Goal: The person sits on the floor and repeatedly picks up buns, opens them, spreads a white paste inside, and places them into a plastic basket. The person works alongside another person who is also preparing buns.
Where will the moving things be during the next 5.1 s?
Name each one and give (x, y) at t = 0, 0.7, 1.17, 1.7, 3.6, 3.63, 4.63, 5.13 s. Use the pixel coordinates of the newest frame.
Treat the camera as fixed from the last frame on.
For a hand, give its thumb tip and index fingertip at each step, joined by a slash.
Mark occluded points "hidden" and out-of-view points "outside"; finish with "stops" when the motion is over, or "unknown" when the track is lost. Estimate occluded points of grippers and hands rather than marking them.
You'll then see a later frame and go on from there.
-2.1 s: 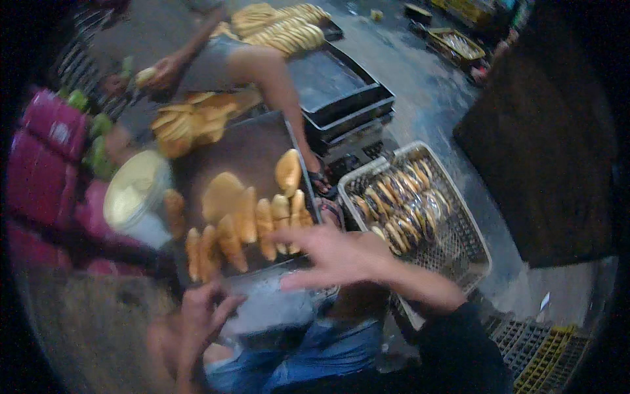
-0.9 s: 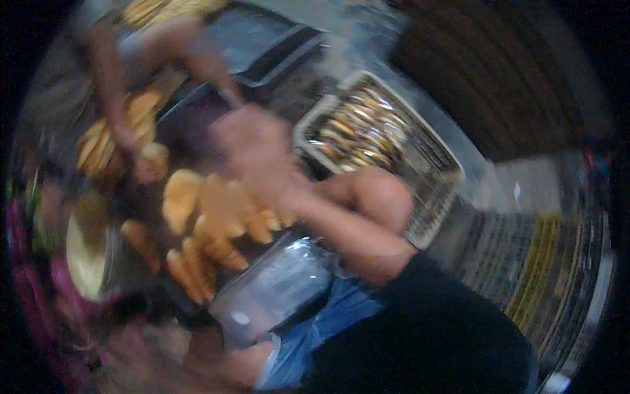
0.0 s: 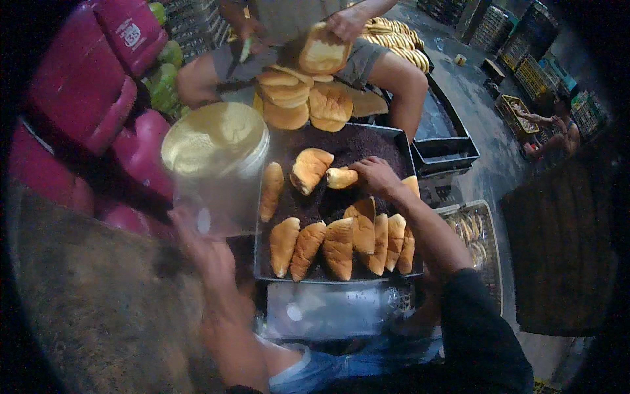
folded golden bun: (342, 177) (373, 178) (422, 225) (377, 237) hidden hidden hidden hidden
folded golden bun: (310, 169) (310, 169) (310, 169) (310, 169) (310, 169) (310, 169) (310, 169) (325, 211)
clear plastic bag: (212, 202) (237, 199) (298, 200) (366, 233) hidden hidden hidden hidden
clear plastic bag: hidden hidden hidden hidden (346, 308) (350, 308) (218, 203) (215, 213)
left hand: (171, 214)/(186, 204) (197, 208)/(209, 198) (240, 194)/(231, 184) (328, 238)/(328, 208) (350, 314)/(335, 320) (353, 311)/(336, 315) (183, 204)/(181, 194) (175, 196)/(194, 187)
right hand: (359, 186)/(353, 168) (382, 188)/(386, 177) (443, 199)/(444, 166) (407, 229)/(412, 193) (367, 311)/(369, 294) (371, 307)/(371, 294) (395, 177)/(394, 170) (339, 205)/(325, 186)

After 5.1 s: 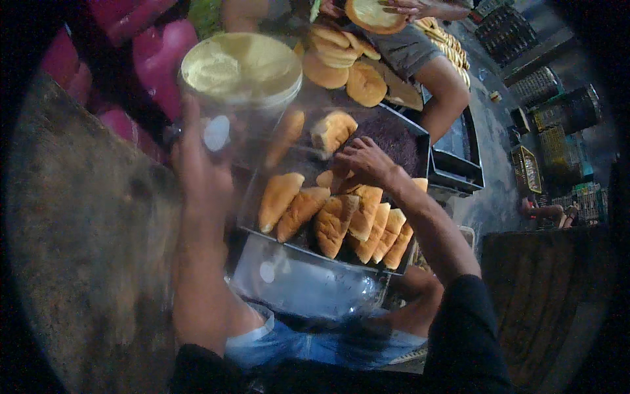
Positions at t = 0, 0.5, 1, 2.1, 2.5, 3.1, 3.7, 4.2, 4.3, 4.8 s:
folded golden bun: (330, 179) (381, 157) (401, 173) (405, 168) stops
folded golden bun: (333, 132) (333, 132) (333, 132) (343, 150) (403, 215) (356, 200) (485, 275) (428, 331) (430, 322) hidden
clear plastic bag: (226, 138) (228, 142) (222, 146) (229, 147) (306, 177) (367, 207) (481, 268) (426, 331) (428, 321) hidden
left hand: (189, 102)/(212, 103) (171, 117)/(206, 118) (173, 122)/(197, 119) (175, 137)/(198, 127) (263, 145)/(254, 147) (323, 181)/(334, 169) (448, 259)/(443, 236) (275, 263)/(257, 263) (275, 265)/(258, 265) (282, 279)/(269, 274)
right hand: (345, 178)/(338, 155) (371, 143)/(375, 138) (400, 163)/(412, 149) (353, 147)/(361, 134) (434, 200)/(442, 177) (409, 244)/(430, 229) (467, 285)/(487, 275) (422, 339)/(434, 334) (423, 330)/(435, 326) (444, 276)/(455, 255)

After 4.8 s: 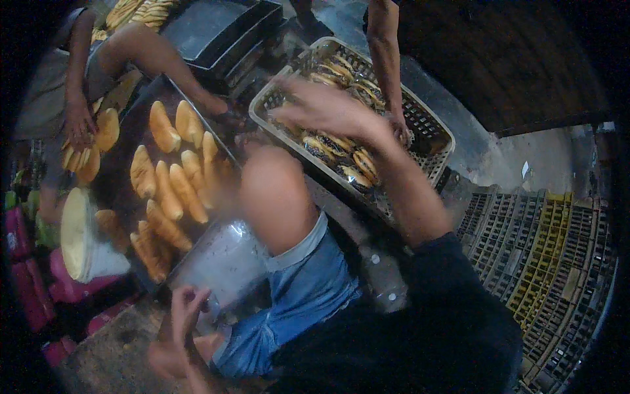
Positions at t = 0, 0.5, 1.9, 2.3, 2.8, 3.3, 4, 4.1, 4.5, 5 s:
folded golden bun: (143, 172) (143, 172) (143, 172) (140, 175) (140, 174) (131, 182) (123, 225) (113, 225) (172, 117) (387, 143)
clear plastic bag: hidden (178, 259) (139, 251) (106, 260) (111, 265) (127, 250) (122, 231) (114, 227) (172, 117) (387, 143)
left hand: (203, 291)/(200, 294) (166, 288)/(168, 283) (103, 270)/(112, 266) (91, 296)/(94, 278) (108, 284)/(106, 272) (117, 289)/(116, 283) (124, 251)/(120, 236) (110, 264)/(110, 241) (161, 196)/(159, 175) (221, 285)/(215, 296)
right hand: (277, 131)/(280, 94) (172, 262)/(171, 249) (136, 221)/(146, 232) (135, 169)/(157, 155) (161, 174)/(151, 160) (132, 162)/(128, 145) (111, 212)/(112, 184) (115, 234)/(108, 220) (219, 132)/(205, 95) (366, 83)/(383, 61)

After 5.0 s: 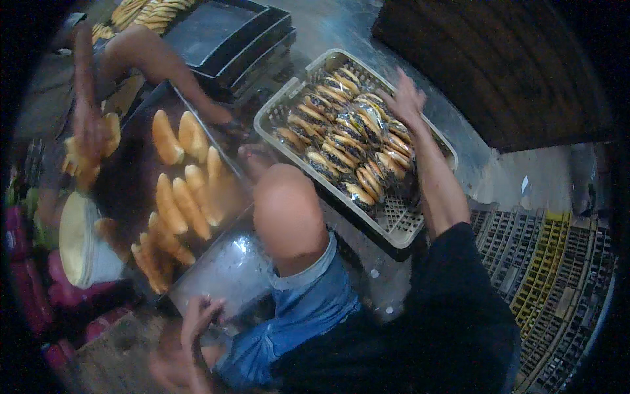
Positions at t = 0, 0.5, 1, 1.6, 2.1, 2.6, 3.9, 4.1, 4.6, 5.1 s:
folded golden bun: hidden hidden (111, 230) (131, 191) (144, 193) (135, 192) (133, 173) (347, 101) (423, 175) hidden
clear plastic bag: hidden (161, 254) (124, 272) (110, 294) (111, 290) (114, 283) (149, 166) (344, 101) (423, 177) hidden
left hand: (222, 299)/(217, 309) (153, 283)/(177, 268) (103, 285)/(106, 282) (116, 309)/(114, 293) (114, 301)/(116, 286) (117, 304)/(120, 285) (143, 207)/(159, 179) (204, 252)/(204, 256) (213, 297)/(212, 309) (184, 296)/(188, 309)
right hand: (374, 101)/(392, 78) (175, 261)/(171, 253) (134, 234)/(136, 226) (149, 183)/(137, 174) (172, 179)/(153, 169) (135, 170)/(134, 157) (179, 194)/(146, 160) (358, 114)/(377, 93) (420, 158)/(428, 164) (257, 162)/(236, 123)

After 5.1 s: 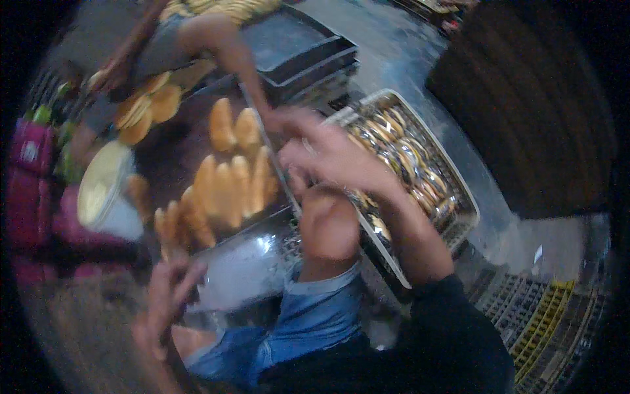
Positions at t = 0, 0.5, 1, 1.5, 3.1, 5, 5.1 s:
folded golden bun: hidden hidden (153, 184) (173, 154) hidden hidden hidden
clear plastic bag: hidden (195, 214) (133, 225) (125, 229) (247, 156) hidden hidden
left hand: (199, 267)/(196, 281) (158, 227)/(175, 212) (111, 240)/(117, 230) (131, 240)/(133, 236) (184, 198)/(163, 179) (146, 230)/(154, 223) (142, 218)/(152, 216)
right hand: (308, 168)/(298, 130) (236, 193)/(236, 191) (167, 167)/(179, 167) (196, 160)/(184, 144) (184, 208)/(170, 180) (197, 220)/(205, 224) (196, 193)/(207, 209)

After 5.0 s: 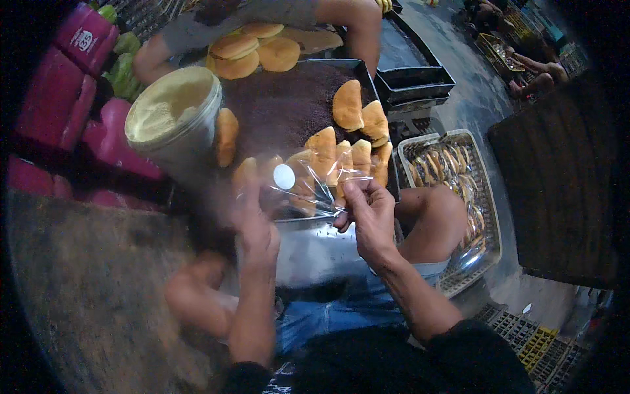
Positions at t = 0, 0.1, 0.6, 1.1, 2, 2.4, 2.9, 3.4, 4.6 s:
folded golden bun: (348, 104) (348, 104) (348, 104) (347, 105) (270, 133) (458, 130) (439, 263) hidden hidden
folded golden bun: hidden hidden hidden hidden hidden (282, 132) (282, 132) (282, 132) (293, 119)
clear plastic bag: (307, 185) (297, 172) (201, 160) (202, 154) (270, 135) (454, 128) (438, 263) hidden hidden
clear plastic bag: hidden hidden hidden hidden hidden hidden hidden (322, 196) (195, 163)
left hand: (246, 173)/(252, 169) (240, 158)/(246, 159) (190, 176)/(193, 167) (194, 177)/(189, 173) (240, 166)/(258, 148) (363, 151)/(358, 141) (286, 254)/(271, 265) (324, 189)/(306, 187) (175, 169)/(182, 164)
right hand: (342, 183)/(337, 189) (339, 156)/(336, 175) (335, 118)/(349, 94) (350, 105)/(360, 93) (325, 154)/(335, 120) (447, 166)/(455, 141) (443, 256)/(457, 260) (368, 196)/(364, 170) (315, 120)/(304, 103)

